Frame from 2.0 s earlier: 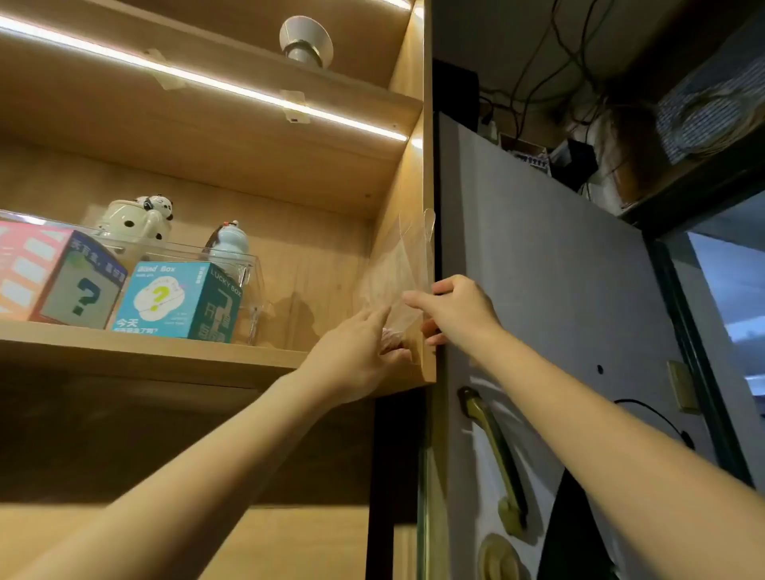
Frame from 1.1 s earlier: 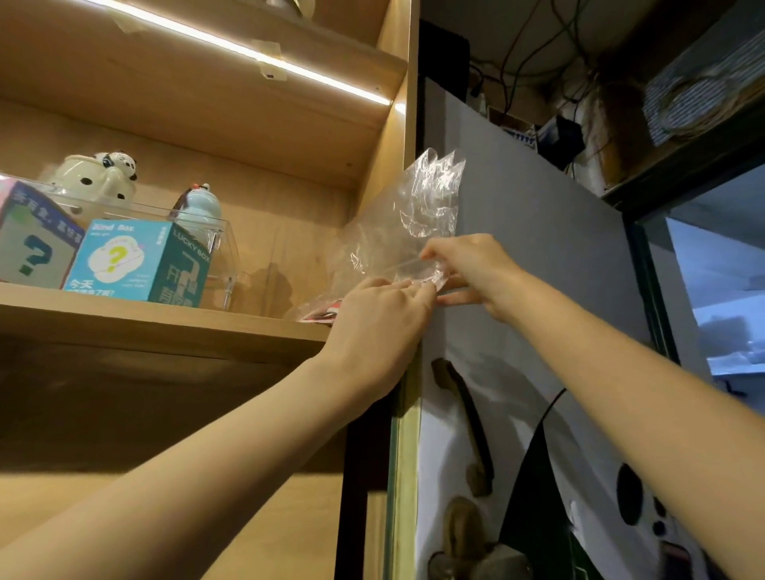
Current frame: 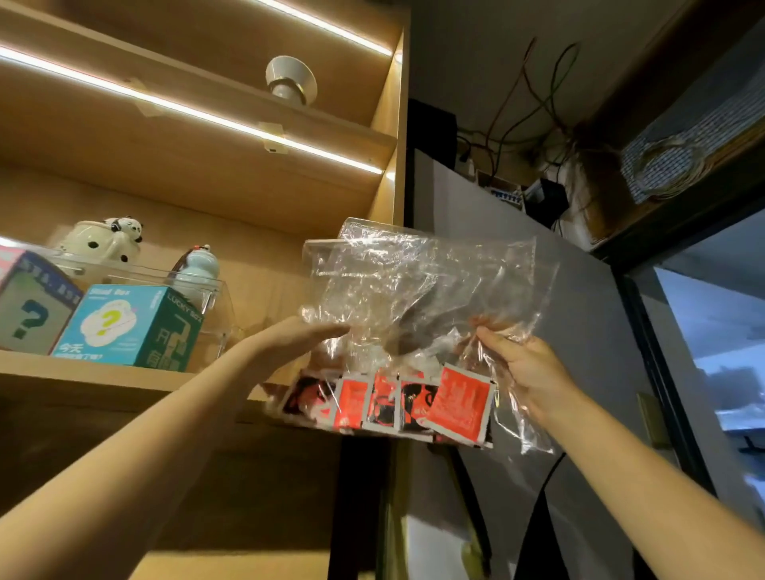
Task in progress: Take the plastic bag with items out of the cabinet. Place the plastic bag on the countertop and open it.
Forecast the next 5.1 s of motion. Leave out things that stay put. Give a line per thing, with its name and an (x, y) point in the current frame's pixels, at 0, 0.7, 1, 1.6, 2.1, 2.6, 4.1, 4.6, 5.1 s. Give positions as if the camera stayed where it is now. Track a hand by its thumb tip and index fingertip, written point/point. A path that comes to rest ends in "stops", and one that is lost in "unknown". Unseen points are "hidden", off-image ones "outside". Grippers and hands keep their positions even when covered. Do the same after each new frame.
clear plastic bag: (412, 329) (425, 327) (389, 394) hidden hidden hidden hidden hidden hidden
bunch of red sachets: (392, 403) (413, 414) outside hidden hidden hidden hidden hidden hidden
clear bag of brown sachets: (382, 347) (403, 358) (383, 455) hidden hidden hidden hidden hidden hidden
left hand: (353, 327)/(341, 342) (340, 300)/(343, 302) (300, 364)/(298, 371) unknown
right hand: (474, 332)/(466, 329) (495, 330)/(481, 324) (492, 389)/(467, 380) outside unknown

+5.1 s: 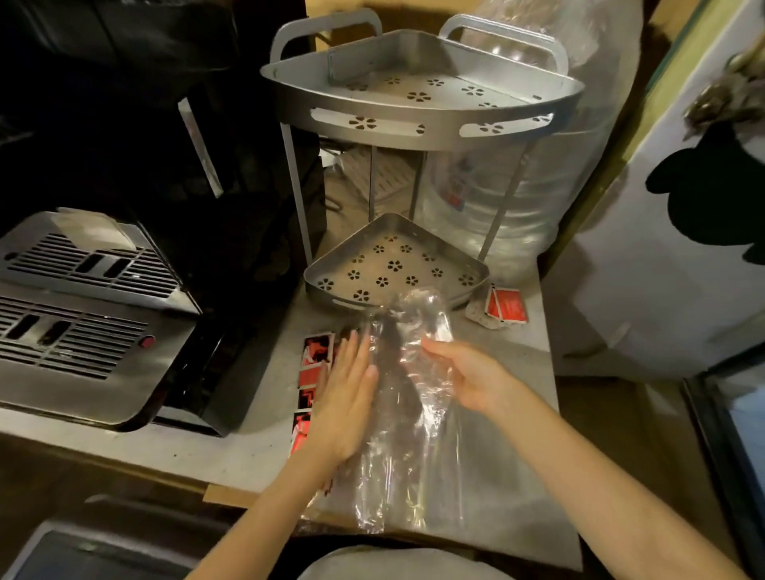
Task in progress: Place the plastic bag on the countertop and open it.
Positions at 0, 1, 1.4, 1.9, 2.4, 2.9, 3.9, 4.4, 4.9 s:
clear plastic bag: (394, 413) (422, 426) (421, 425) (419, 422) (427, 418) (423, 419) (448, 418) (458, 423) (432, 408)
bunch of red sachets: (311, 395) (343, 376) (340, 386) (337, 395) stops
clear bag of brown sachets: hidden hidden (381, 438) (379, 418) stops
left hand: (372, 363)/(366, 327) (414, 354)/(405, 322) (406, 345)/(395, 313) (406, 350)/(397, 315) (410, 358)/(411, 332) (447, 442)/(448, 392) (439, 445)/(443, 402) (436, 419)/(439, 394) (358, 435)/(307, 384)
right hand: (414, 345)/(407, 345) (433, 329)/(440, 297) (431, 328)/(428, 323) (455, 333)/(454, 330) (504, 338)/(502, 332) (452, 382)/(463, 374) (568, 415)/(563, 403) (547, 368)/(548, 320) (367, 349)/(358, 320)

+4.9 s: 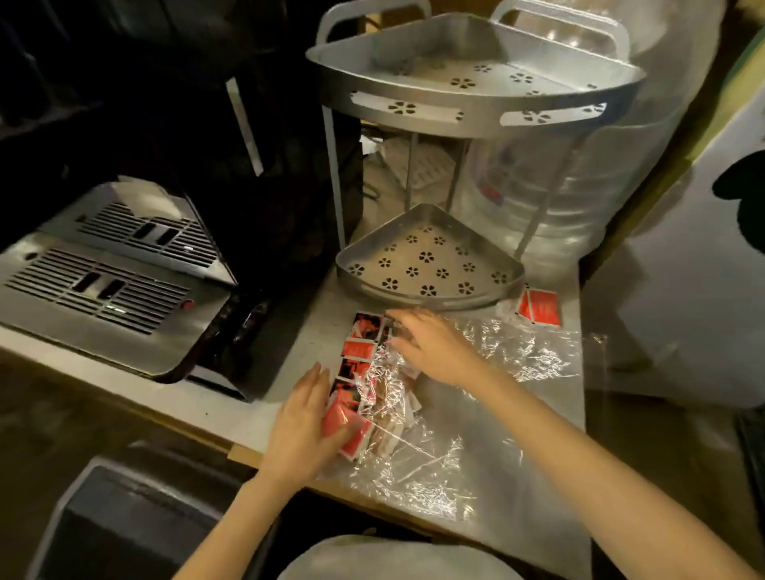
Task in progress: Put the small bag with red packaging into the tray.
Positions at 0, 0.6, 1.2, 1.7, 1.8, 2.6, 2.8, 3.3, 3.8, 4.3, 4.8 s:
clear plastic bag: (448, 401) (454, 404) (443, 426) (471, 440) (469, 441) (467, 361) (469, 300) (505, 141) (456, 222) (442, 232) (443, 218)
bunch of red sachets: (355, 380) (356, 374) (360, 362) (447, 353) (449, 358) (460, 285) (470, 235) (511, 119) (466, 212) (443, 227) (444, 222)
left hand: (372, 416)/(329, 363) (366, 426)/(329, 387) (335, 411)/(324, 392) (397, 340)/(382, 327) (402, 346)/(392, 335) (430, 287)/(410, 255) (438, 242)/(426, 207) (472, 150)/(487, 65) (436, 228)/(441, 192) (414, 216)/(409, 196) (410, 179)/(409, 180)
right hand: (389, 336)/(383, 307) (372, 357)/(377, 326) (388, 337)/(392, 316) (485, 354)/(486, 346) (492, 356)/(489, 358) (472, 298)/(473, 278) (480, 258)/(482, 237) (538, 171)/(545, 119) (481, 233)/(487, 203) (474, 230)/(484, 201) (484, 216)/(484, 190)

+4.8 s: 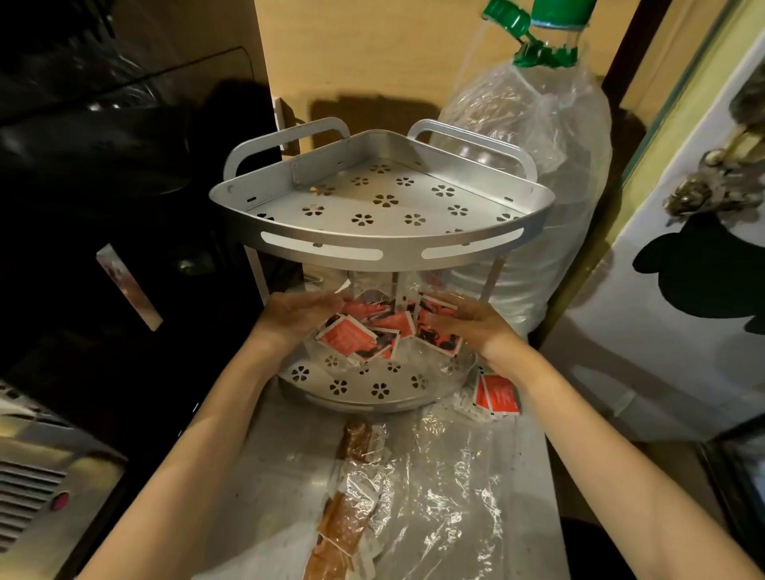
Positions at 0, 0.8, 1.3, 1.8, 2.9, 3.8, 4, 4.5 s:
clear plastic bag: (382, 329) (380, 341) (385, 329) (383, 307) (371, 334) (381, 313) (381, 310) (383, 316)
bunch of red sachets: (385, 329) (387, 351) (388, 339) (388, 323) (367, 355) (372, 344) (384, 354) (373, 375)
left hand: (343, 292)/(344, 288) (336, 322)/(332, 313) (327, 319)/(329, 309) (304, 309)/(317, 293) (311, 303)/(304, 288) (312, 302)/(313, 295) (311, 299)/(314, 292) (307, 288)/(318, 279)
right hand: (426, 320)/(422, 292) (424, 315)/(425, 306) (458, 316)/(453, 313) (474, 293)/(467, 284) (439, 351)/(437, 345) (470, 301)/(466, 288) (470, 298)/(466, 287) (484, 290)/(474, 276)

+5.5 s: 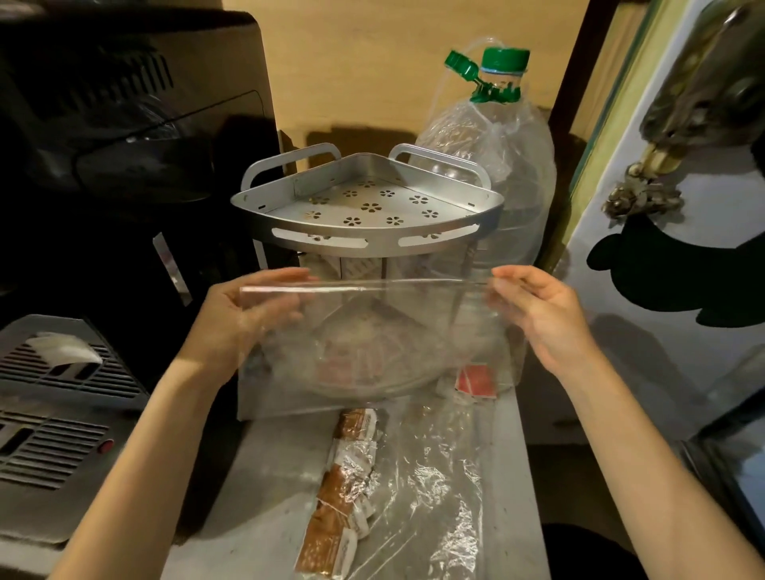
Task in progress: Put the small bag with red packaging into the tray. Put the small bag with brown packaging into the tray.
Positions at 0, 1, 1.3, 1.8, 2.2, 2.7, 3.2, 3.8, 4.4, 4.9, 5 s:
clear plastic bag: (377, 341) (376, 420) (351, 411) (279, 497) (256, 502) (262, 503) (266, 494) stops
clear bag of brown sachets: (359, 490) (359, 490) (359, 490) (359, 490) (359, 490) (359, 490) (359, 490) (374, 490) (475, 463) (362, 459) (353, 474)
left hand: (312, 302)/(312, 275) (248, 403)/(301, 379) (296, 466)/(296, 418) (297, 480)/(293, 426) (302, 481)/(289, 433) (299, 479)/(291, 435) (425, 501)/(421, 445) (415, 496)/(417, 443) (384, 440)/(398, 430) (363, 436)/(359, 425) (358, 448)/(349, 429)
right hand: (492, 285)/(491, 275) (474, 363)/(461, 338) (420, 355)/(413, 321) (333, 384)/(316, 365) (315, 401)/(295, 367) (357, 419)/(348, 405) (447, 464)/(494, 437) (446, 455)/(449, 459) (466, 378)/(459, 375) (462, 406)/(455, 412) (456, 430)/(450, 433)

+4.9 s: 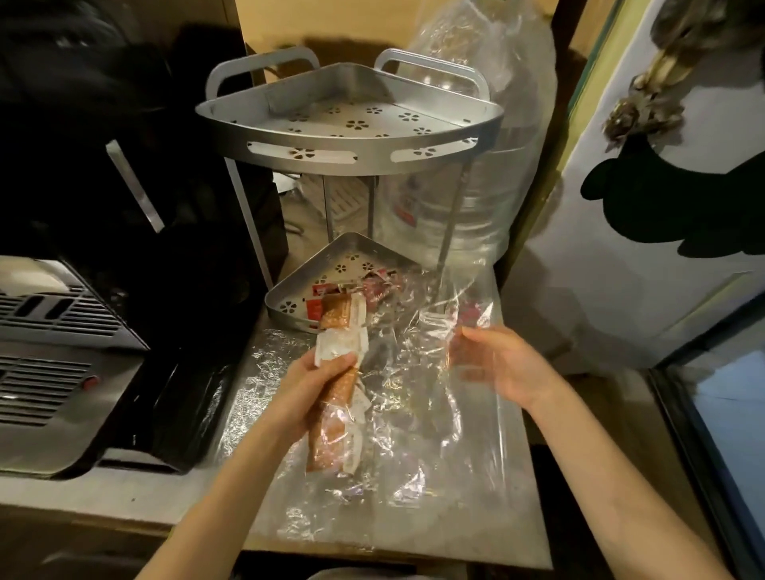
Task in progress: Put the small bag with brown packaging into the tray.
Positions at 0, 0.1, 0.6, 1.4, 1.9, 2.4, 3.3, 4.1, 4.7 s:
clear bag of brown sachets: (359, 389) (350, 404) (353, 443) (360, 449) (368, 448) (376, 443) (358, 434) (366, 430) (359, 424)
left hand: (360, 366)/(354, 357) (355, 377)/(344, 362) (355, 399)/(320, 344) (389, 368)/(377, 335) (387, 368)/(383, 336) (389, 374)/(395, 350) (430, 470)/(419, 411) (431, 477)/(426, 423) (357, 436)/(344, 408)
right hand: (458, 332)/(450, 338) (450, 357)/(444, 360) (441, 393)/(463, 362) (409, 344)/(404, 340) (463, 336)/(463, 331) (478, 349)/(477, 343) (436, 425)/(427, 431) (557, 444)/(557, 427) (418, 372)/(413, 354)

